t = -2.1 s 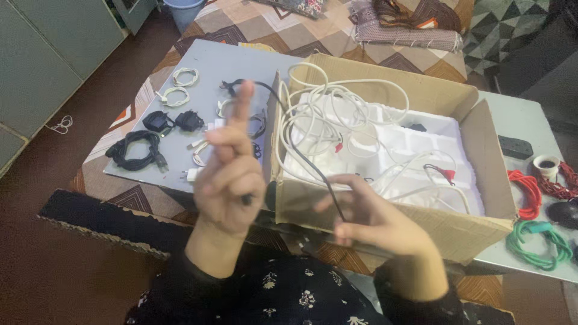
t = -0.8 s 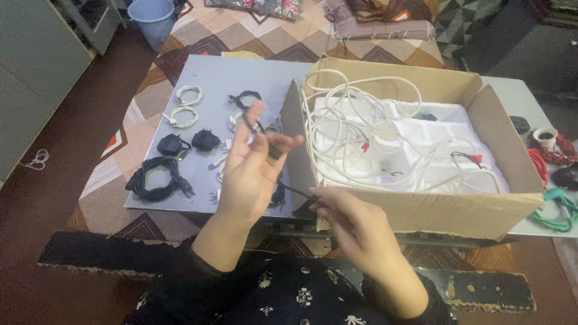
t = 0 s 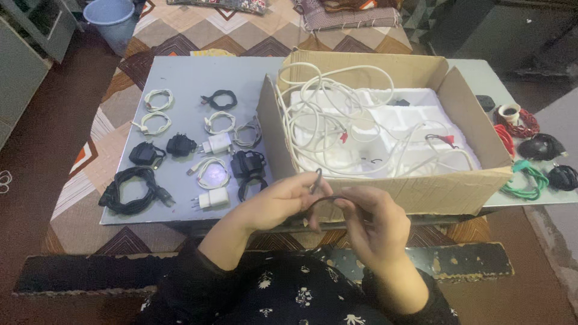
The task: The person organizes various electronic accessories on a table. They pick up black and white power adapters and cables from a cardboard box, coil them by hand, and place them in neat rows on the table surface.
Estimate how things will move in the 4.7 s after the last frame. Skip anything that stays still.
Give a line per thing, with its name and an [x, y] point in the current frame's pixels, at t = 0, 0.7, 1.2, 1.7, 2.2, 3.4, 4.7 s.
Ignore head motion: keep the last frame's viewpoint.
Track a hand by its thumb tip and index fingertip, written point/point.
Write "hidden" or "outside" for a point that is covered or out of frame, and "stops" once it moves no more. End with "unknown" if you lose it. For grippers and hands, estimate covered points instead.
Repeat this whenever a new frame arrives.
thin black power cord with two-pin plug: [322, 195] [334, 186] [348, 184] [371, 175] [362, 173] [219, 133] [337, 160]
left hand: [313, 204]/[329, 195] [320, 167]/[360, 199] [336, 183]/[377, 191] [364, 183]/[393, 183] [345, 182]/[373, 190] [146, 154]/[158, 152] [300, 162]/[330, 178]
right hand: [340, 201]/[350, 192] [366, 179]/[361, 169] [376, 173]/[368, 171] [389, 171]/[372, 161] [381, 177]/[380, 170] [332, 185]/[329, 177] [377, 185]/[402, 173]

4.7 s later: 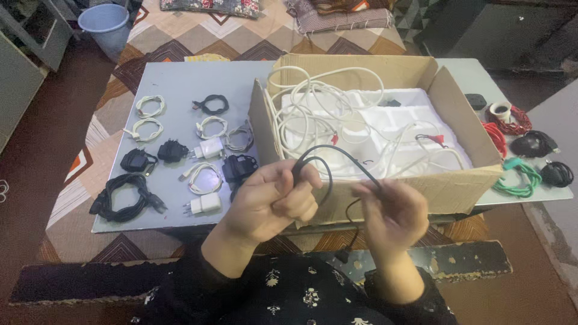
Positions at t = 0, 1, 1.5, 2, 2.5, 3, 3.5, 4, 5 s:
thin black power cord with two-pin plug: [323, 164] [311, 174] [312, 181] [312, 173] [303, 165] [299, 160] [283, 153] [282, 144] [302, 160]
left hand: [285, 168]/[315, 183] [266, 164]/[297, 184] [273, 175]/[299, 199] [266, 161]/[296, 177] [259, 163]/[285, 179] [263, 162]/[286, 169] [243, 155]/[269, 156] [242, 148]/[270, 137] [285, 177]/[305, 161]
right hand: [365, 189]/[389, 177] [351, 213]/[344, 221] [363, 213]/[358, 206] [369, 196]/[366, 191] [368, 200]/[370, 190] [352, 204]/[348, 193] [343, 205]/[344, 199] [343, 218]/[338, 196] [373, 219]/[369, 208]

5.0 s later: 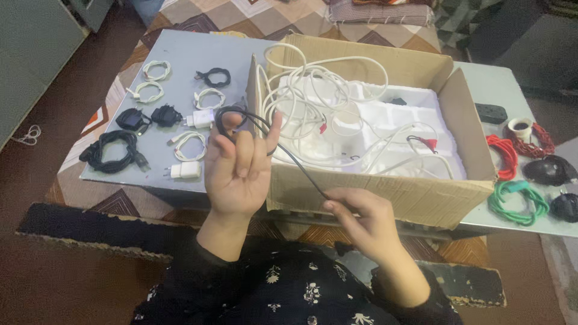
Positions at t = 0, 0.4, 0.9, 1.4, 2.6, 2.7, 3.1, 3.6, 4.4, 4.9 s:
thin black power cord with two-pin plug: [255, 128] [277, 150] [313, 162] [333, 176] [284, 153] [283, 153] [279, 156] [261, 172] [255, 159] [268, 160]
left hand: [218, 136]/[241, 123] [274, 150]/[287, 139] [312, 154]/[322, 156] [327, 175]/[344, 180] [268, 136]/[277, 166] [268, 136]/[273, 164] [267, 144]/[251, 162] [252, 156]/[230, 173] [240, 148]/[229, 172] [251, 145]/[244, 168]
right hand: [330, 205]/[329, 194] [346, 209]/[351, 198] [347, 195]/[355, 192] [343, 182]/[356, 170] [304, 158]/[298, 139] [301, 158]/[296, 139] [290, 159]/[287, 141] [278, 158]/[271, 145] [269, 170]/[288, 144] [279, 164]/[290, 127]

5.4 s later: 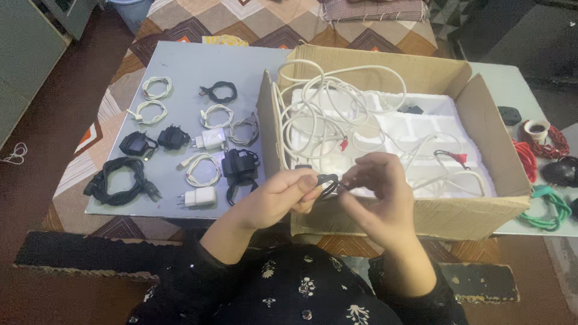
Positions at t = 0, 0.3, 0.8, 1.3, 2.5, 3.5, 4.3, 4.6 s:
thin black power cord with two-pin plug: [325, 185] [344, 181] [363, 191] [366, 201] [349, 203] [379, 223] [366, 211] [359, 210]
left hand: [312, 177]/[305, 202] [330, 176]/[323, 200] [347, 187]/[344, 212] [343, 198]/[340, 225] [319, 204]/[328, 231] [358, 232]/[355, 251] [355, 223]/[351, 241] [349, 220]/[345, 238]
right hand: [344, 192]/[362, 162] [367, 184]/[392, 154] [391, 188]/[413, 159] [392, 201]/[388, 171] [363, 213]/[377, 185] [397, 248]/[387, 202] [391, 215]/[400, 181] [387, 214]/[392, 188]

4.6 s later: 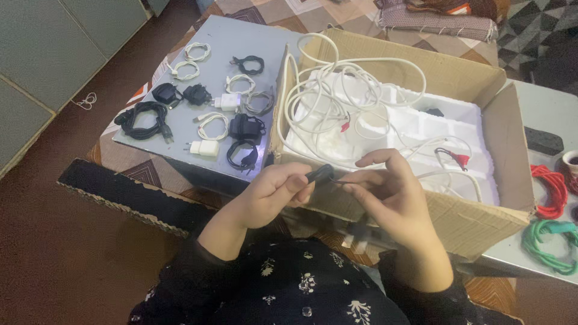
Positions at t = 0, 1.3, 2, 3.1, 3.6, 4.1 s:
thin black power cord with two-pin plug: [322, 176] [274, 148] [262, 145] [307, 155] [325, 148] [349, 159]
left hand: [303, 177]/[301, 198] [233, 127]/[237, 160] [222, 137]/[236, 166] [278, 142]/[280, 165] [294, 130]/[294, 153] [318, 140]/[323, 161]
right hand: [353, 190]/[363, 165] [299, 180]/[300, 168] [284, 159]/[315, 159] [332, 164]/[354, 152] [341, 176]/[368, 140] [347, 190]/[392, 149]

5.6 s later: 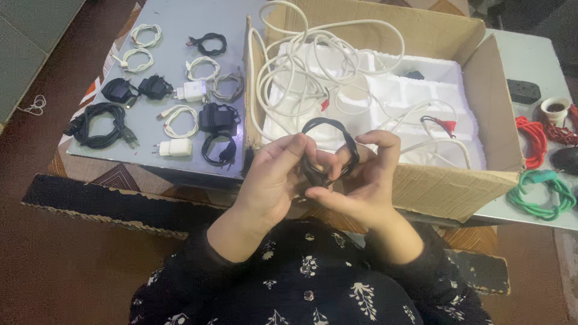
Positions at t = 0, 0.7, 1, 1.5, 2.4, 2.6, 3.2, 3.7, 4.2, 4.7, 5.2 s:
thin black power cord with two-pin plug: [328, 150] [283, 137] [253, 128] [214, 120] [148, 56] [168, 62] [178, 66] [182, 69] [173, 63] stops
left hand: [298, 137]/[309, 157] [254, 123]/[269, 142] [224, 117]/[241, 133] [180, 139]/[195, 120] [132, 65]/[141, 60] [151, 65]/[157, 60] [164, 65]/[163, 58] [168, 69]/[164, 63] [154, 59]/[148, 49] [195, 71]/[198, 54] [307, 100]/[309, 71]
right hand: [312, 195]/[359, 142] [273, 173]/[318, 129] [250, 156]/[281, 118] [208, 140]/[240, 116] [192, 143]/[215, 115] [196, 142]/[220, 114] [199, 143]/[221, 117] [200, 143]/[222, 117] [208, 146]/[233, 118] [276, 143]/[306, 115] [465, 129]/[510, 115]

